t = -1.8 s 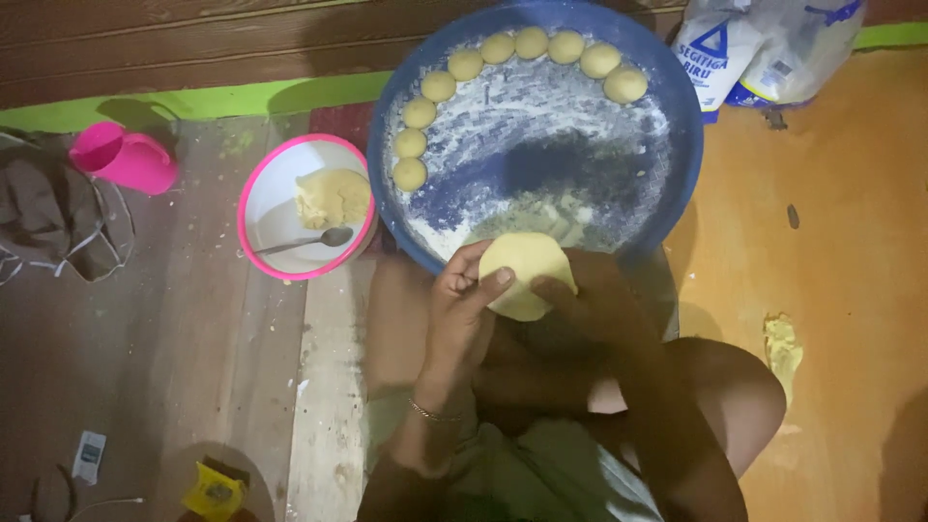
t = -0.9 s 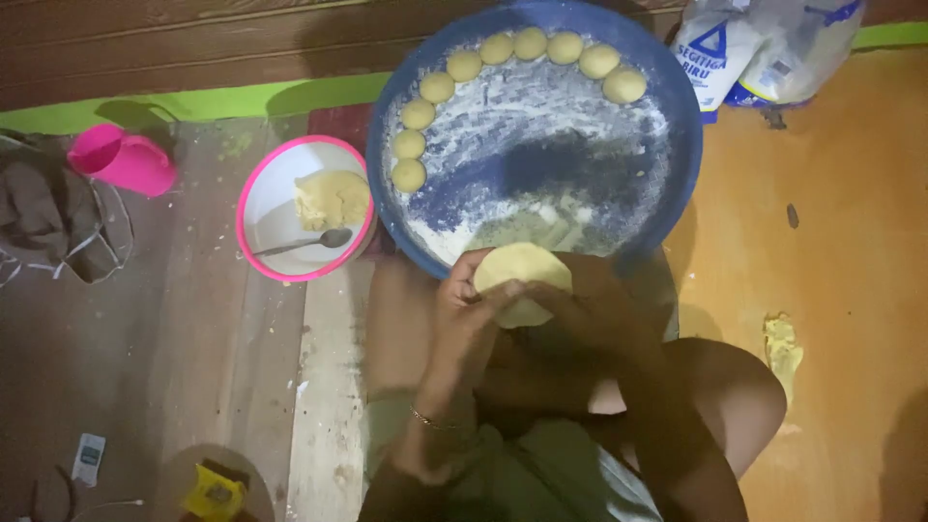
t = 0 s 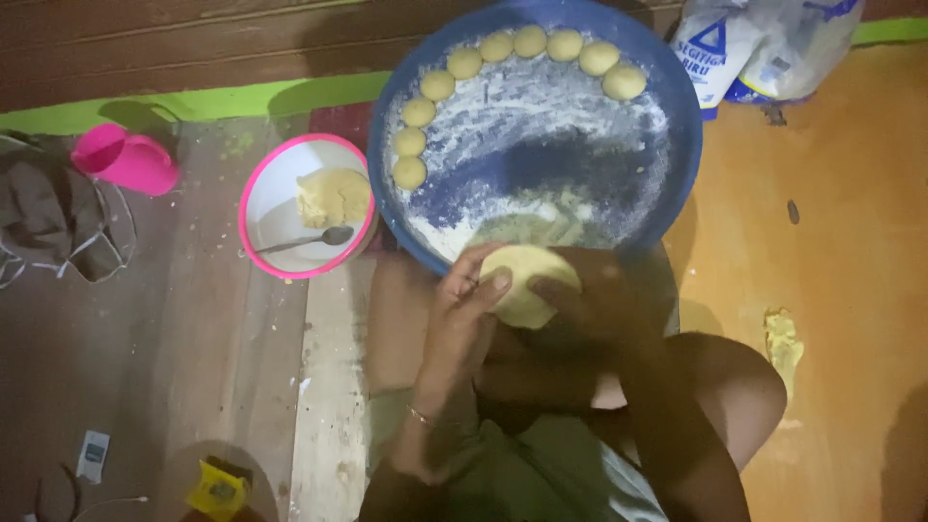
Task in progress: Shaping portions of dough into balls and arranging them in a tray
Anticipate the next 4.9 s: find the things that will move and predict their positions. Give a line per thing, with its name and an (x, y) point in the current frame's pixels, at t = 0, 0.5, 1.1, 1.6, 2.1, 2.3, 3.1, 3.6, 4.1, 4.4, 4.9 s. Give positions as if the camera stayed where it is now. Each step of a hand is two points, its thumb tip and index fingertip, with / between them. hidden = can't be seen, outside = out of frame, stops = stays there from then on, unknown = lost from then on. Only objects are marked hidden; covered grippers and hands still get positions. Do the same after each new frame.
pale yellow dough portion: (528, 284) (526, 286) (535, 285) (528, 279) (534, 274) (540, 272) (540, 281) (536, 280) (537, 281) (537, 282) (547, 288)
left hand: (509, 275)/(510, 254) (508, 271)/(503, 249) (519, 285)/(509, 245) (481, 260)/(499, 243) (503, 263)/(504, 238) (514, 274)/(512, 249) (519, 271)/(517, 249) (528, 289)/(502, 260) (513, 268)/(512, 257) (519, 269)/(511, 251) (527, 271)/(531, 268)
right hand: (538, 283)/(543, 275) (547, 277)/(573, 255) (566, 266)/(568, 276) (571, 263)/(566, 264) (579, 268)/(559, 270) (558, 271)/(570, 286) (585, 278)/(577, 245) (550, 284)/(560, 257) (547, 274)/(556, 273) (533, 304)/(546, 284) (559, 275)/(567, 262)

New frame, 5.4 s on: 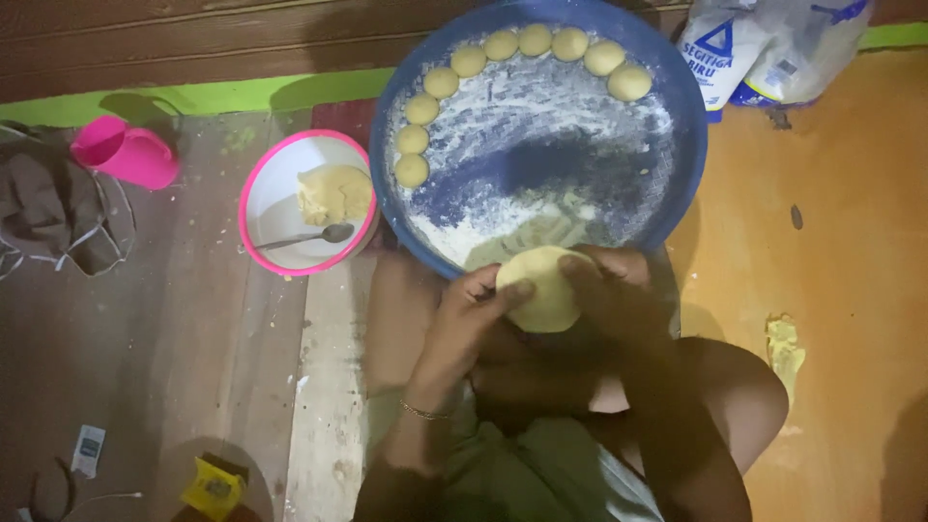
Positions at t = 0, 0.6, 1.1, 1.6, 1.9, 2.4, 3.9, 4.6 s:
pale yellow dough portion: (544, 287) (529, 315) (539, 312) (545, 303) (537, 282) (530, 297) (533, 298) (527, 293)
left hand: (529, 278)/(529, 281) (523, 292)/(521, 311) (531, 291)/(520, 309) (540, 295)/(527, 309) (520, 272)/(520, 269) (509, 276)/(516, 277) (513, 271)/(524, 259) (529, 291)/(521, 270)
right hand: (577, 265)/(554, 256) (543, 293)/(551, 304) (558, 276)/(565, 282) (599, 265)/(591, 284) (543, 299)/(572, 295) (544, 296)/(550, 290) (569, 279)/(570, 278) (536, 281)/(535, 274)

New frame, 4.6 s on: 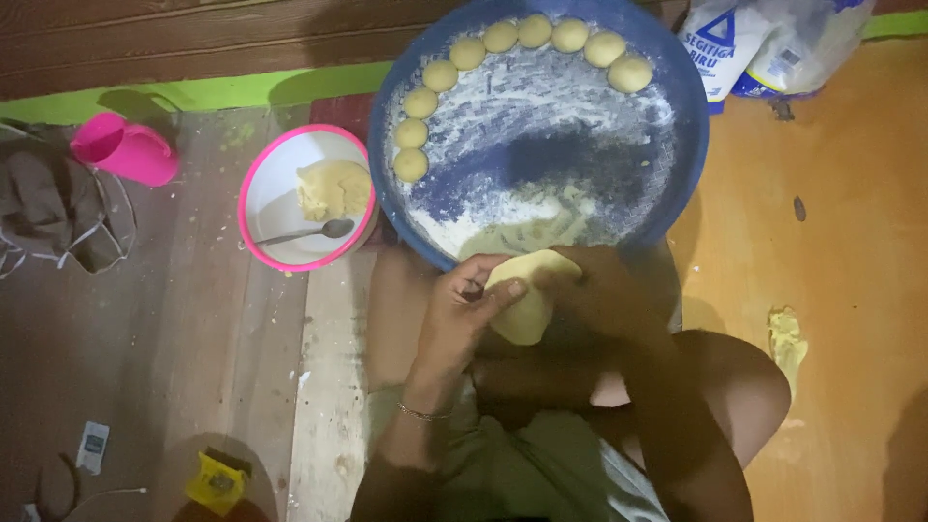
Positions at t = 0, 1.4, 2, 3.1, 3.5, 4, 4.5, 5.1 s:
pale yellow dough portion: (526, 293) (531, 279) (531, 294) (539, 279) (550, 245) (451, 207) (471, 219) (471, 234)
left hand: (529, 290)/(520, 269) (531, 299)/(506, 238) (533, 294)/(526, 276) (500, 263)/(470, 220) (486, 243)/(480, 222) (361, 218)/(434, 176) (392, 239)/(455, 195) (475, 230)/(488, 248)
right hand: (535, 280)/(535, 273) (532, 315)/(525, 234) (547, 286)/(545, 291) (559, 257)/(559, 264) (558, 245)/(560, 238) (458, 264)/(457, 247) (496, 273)/(476, 252) (508, 255)/(505, 224)

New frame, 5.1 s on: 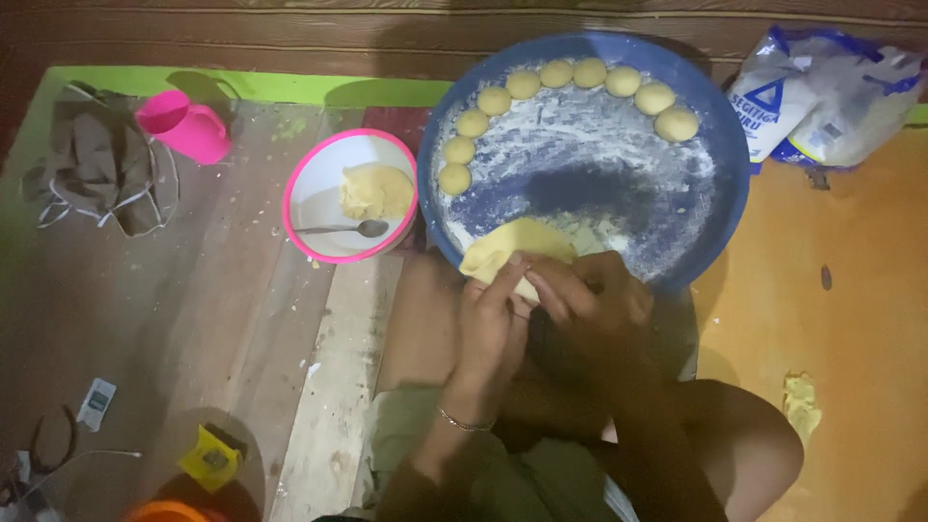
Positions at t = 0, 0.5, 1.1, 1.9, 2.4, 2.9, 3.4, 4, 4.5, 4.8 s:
pale yellow dough portion: (516, 255) (529, 261) (548, 273) (547, 256) (550, 271) (548, 262) (554, 268) (525, 271) (544, 269) (551, 273)
left hand: (522, 252)/(531, 271) (501, 246)/(523, 233) (560, 298)/(560, 266) (528, 264)/(540, 243) (551, 281)/(547, 255) (527, 272)/(532, 248) (536, 277)/(545, 235) (512, 267)/(507, 250) (532, 278)/(539, 237) (541, 285)/(546, 240)
right hand: (549, 281)/(550, 251) (553, 299)/(534, 284) (561, 301)/(583, 285) (557, 297)/(553, 281) (554, 275)/(587, 278) (563, 299)/(554, 290) (547, 301)/(549, 285) (523, 325)/(537, 279) (552, 301)/(547, 296) (562, 294)/(591, 292)

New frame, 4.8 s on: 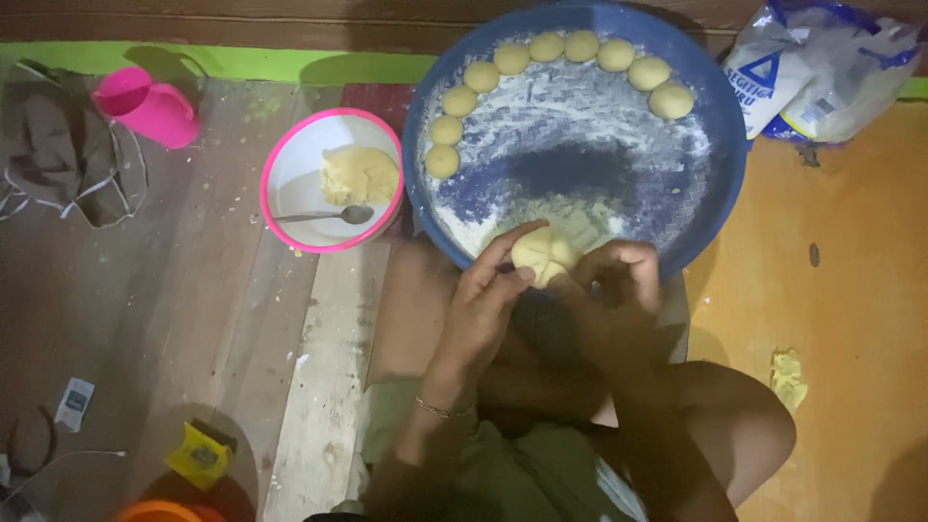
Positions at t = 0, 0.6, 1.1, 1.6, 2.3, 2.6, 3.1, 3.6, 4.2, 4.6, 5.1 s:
pale yellow dough portion: (542, 255) (533, 261) (540, 267) (550, 263) (544, 263) (544, 269) (539, 264) (550, 264) (556, 266) (560, 266) (551, 273)
left hand: (532, 268)/(536, 220) (510, 248)/(512, 233) (518, 247)/(526, 235) (548, 266)/(549, 227) (535, 264)/(541, 222) (559, 281)/(551, 233) (545, 269)/(542, 229) (545, 274)/(552, 235) (563, 281)/(563, 239) (560, 267)/(564, 238) (549, 278)/(542, 233)
right hand: (554, 276)/(584, 273) (555, 294)/(563, 317) (542, 311)/(541, 277) (552, 288)/(569, 274) (556, 294)/(548, 280) (541, 293)/(573, 292) (564, 283)/(564, 279) (556, 309)/(548, 279) (581, 279)/(614, 280) (564, 292)/(569, 284) (580, 304)/(610, 272)

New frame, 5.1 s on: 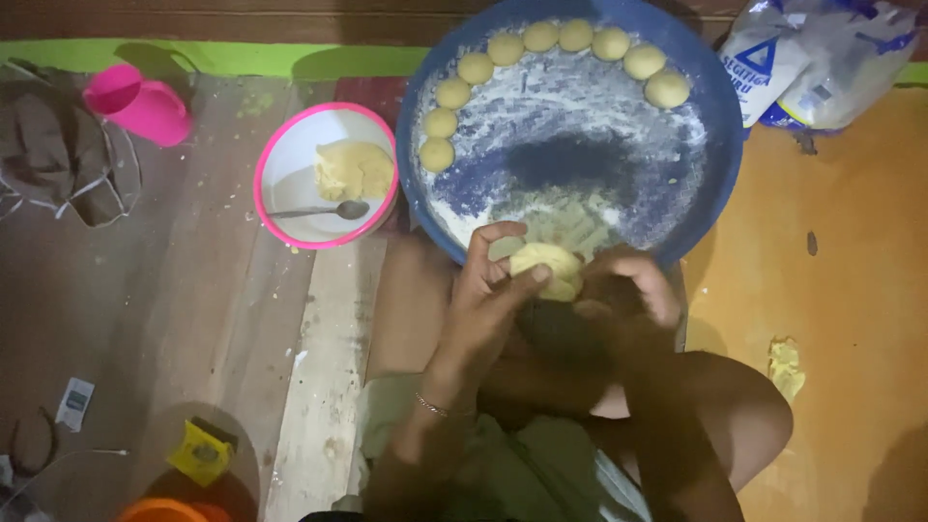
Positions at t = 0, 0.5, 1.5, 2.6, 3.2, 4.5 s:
pale yellow dough portion: (547, 271) (547, 275) (544, 269) (542, 284) stops
left hand: (545, 276)/(538, 231) (536, 261)/(556, 237) (525, 254)/(548, 221) (524, 258)/(561, 235) (534, 266)/(567, 241) (533, 259)/(579, 235)
right hand: (576, 302)/(607, 270) (550, 297)/(563, 295) (546, 296)/(567, 259) (572, 284)/(571, 271) (551, 300)/(568, 275) (552, 292)/(579, 254)

